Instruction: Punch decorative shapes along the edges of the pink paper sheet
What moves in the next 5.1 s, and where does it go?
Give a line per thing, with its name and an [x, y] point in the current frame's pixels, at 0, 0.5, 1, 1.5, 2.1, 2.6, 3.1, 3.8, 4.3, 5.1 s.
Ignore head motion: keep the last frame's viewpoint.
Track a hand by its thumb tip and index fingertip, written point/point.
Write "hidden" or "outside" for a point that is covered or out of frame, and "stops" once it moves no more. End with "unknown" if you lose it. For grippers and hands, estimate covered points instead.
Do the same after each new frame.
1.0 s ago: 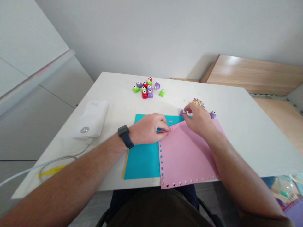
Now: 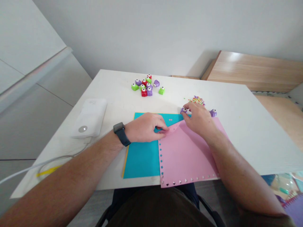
purple craft punch: [184, 111] [183, 110] [183, 110] [183, 110] [183, 110] hidden hidden hidden hidden [193, 109]
tiny pink paper cutout: [170, 120] [170, 120] [170, 120] [170, 120] [173, 114] [173, 110] [176, 107] [180, 105] hidden hidden
right hand: [184, 112]/[183, 109] [176, 130]/[162, 118] [176, 128]/[162, 117] [180, 123]/[169, 115] [181, 120]/[172, 114] [182, 118]/[172, 110] [184, 115]/[176, 107] [186, 113]/[179, 105] [188, 110]/[183, 104] [190, 109]/[188, 100]

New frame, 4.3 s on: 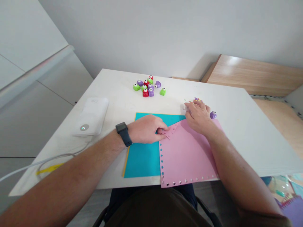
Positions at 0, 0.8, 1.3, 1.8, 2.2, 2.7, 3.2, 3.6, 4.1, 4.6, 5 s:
purple craft punch: hidden [194, 110] [195, 109] [193, 107] [193, 104] [199, 100] [196, 101] [190, 102] [188, 103] [209, 111] [212, 113]
left hand: [165, 136]/[166, 136] [165, 136]/[167, 136] [164, 136]/[167, 135] [165, 135]/[169, 132] [167, 134]/[169, 131] [168, 128]/[163, 131] [166, 126]/[160, 129] [164, 125]/[163, 124] stops
right hand: [188, 111]/[184, 105] [191, 111]/[189, 102] [195, 110]/[194, 106] [192, 109]/[191, 104] [192, 107]/[193, 101] [198, 102]/[199, 96] [195, 103]/[196, 97] [190, 105]/[190, 100] [189, 105]/[189, 100] [209, 112]/[209, 110] [211, 115]/[211, 113]

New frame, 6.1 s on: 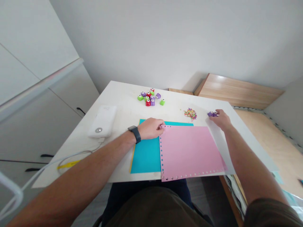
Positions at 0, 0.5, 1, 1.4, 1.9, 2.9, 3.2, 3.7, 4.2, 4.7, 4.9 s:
green craft punch: [162, 102] [162, 102] [162, 102] [162, 102] [163, 102] [172, 119] [174, 121] stops
right hand: [210, 117]/[216, 111] [214, 116]/[215, 111] [210, 114]/[216, 108] [188, 106]/[191, 98] [162, 104]/[162, 100] [175, 120]/[174, 116] [175, 121]/[175, 118] [172, 121]/[177, 123] [173, 123]/[173, 121] [174, 123]/[173, 123] [174, 123]/[173, 123]

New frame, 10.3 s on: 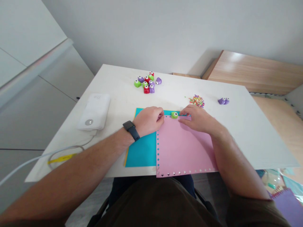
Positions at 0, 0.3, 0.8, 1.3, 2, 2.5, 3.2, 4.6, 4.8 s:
right hand: [180, 120]/[180, 117] [180, 119]/[180, 117] [181, 116]/[180, 117] [180, 114]/[180, 115] [180, 117]/[176, 112] [177, 118]/[173, 114] stops

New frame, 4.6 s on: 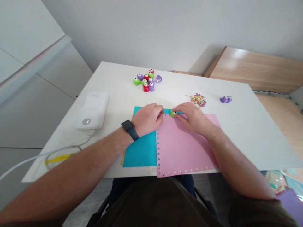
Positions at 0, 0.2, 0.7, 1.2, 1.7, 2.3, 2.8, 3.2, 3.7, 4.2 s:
left hand: [161, 115]/[163, 115] [161, 115]/[163, 115] [161, 115]/[163, 115] [163, 114]/[166, 110] [169, 120]/[177, 113] [167, 119]/[176, 115] [165, 120]/[176, 115] [165, 120]/[176, 115] [166, 118]/[172, 111] [166, 118]/[170, 112]
right hand: [176, 115]/[172, 114] [177, 116]/[173, 114] [177, 116]/[173, 115] [180, 116]/[175, 114] [180, 118]/[175, 119] [179, 119]/[175, 121] [179, 118]/[176, 121] [179, 118]/[175, 120] [179, 116]/[174, 112] [178, 112]/[174, 109]

